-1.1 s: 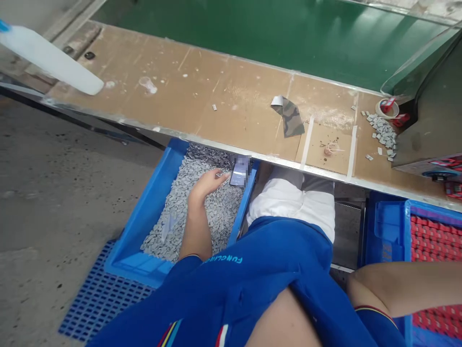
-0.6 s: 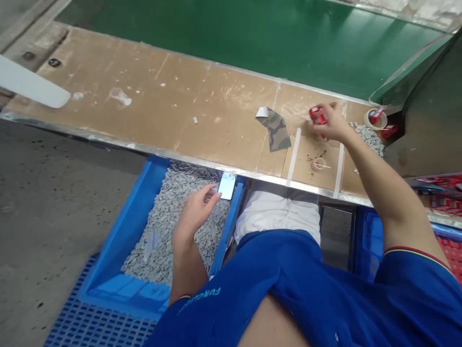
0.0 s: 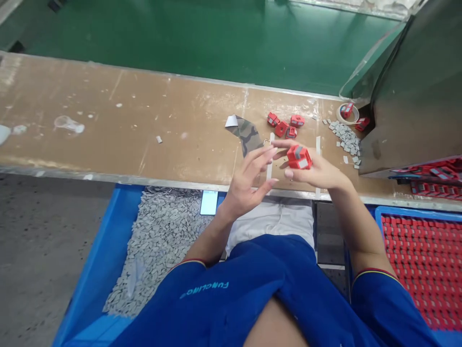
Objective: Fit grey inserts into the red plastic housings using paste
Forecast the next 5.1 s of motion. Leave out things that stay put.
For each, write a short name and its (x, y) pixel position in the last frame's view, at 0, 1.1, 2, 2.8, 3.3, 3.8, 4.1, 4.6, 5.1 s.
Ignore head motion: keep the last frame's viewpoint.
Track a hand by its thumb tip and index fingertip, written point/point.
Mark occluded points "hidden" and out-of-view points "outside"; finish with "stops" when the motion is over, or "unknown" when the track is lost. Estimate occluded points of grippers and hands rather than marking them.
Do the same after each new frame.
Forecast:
red plastic housing with grey inserts: (299, 157) (280, 179) (283, 182) (285, 185) (286, 187) (287, 183) stops
thin white paste applicator stick: hidden (300, 167) (302, 176) (301, 167) stops
left hand: (276, 180)/(277, 151) (285, 184)/(284, 173) (286, 185)/(284, 179) (281, 184)/(289, 177) (281, 186)/(291, 184) (283, 190)/(291, 175) (285, 194)/(291, 175) (286, 194)/(289, 178) (286, 193)/(289, 179)
right hand: (282, 173)/(273, 151) (302, 165)/(298, 165) (303, 178)/(304, 178) (300, 168)/(300, 162) (288, 194)/(290, 185) (288, 192)/(291, 187) (288, 191)/(288, 188) (288, 191)/(288, 190) (287, 188)/(290, 193)

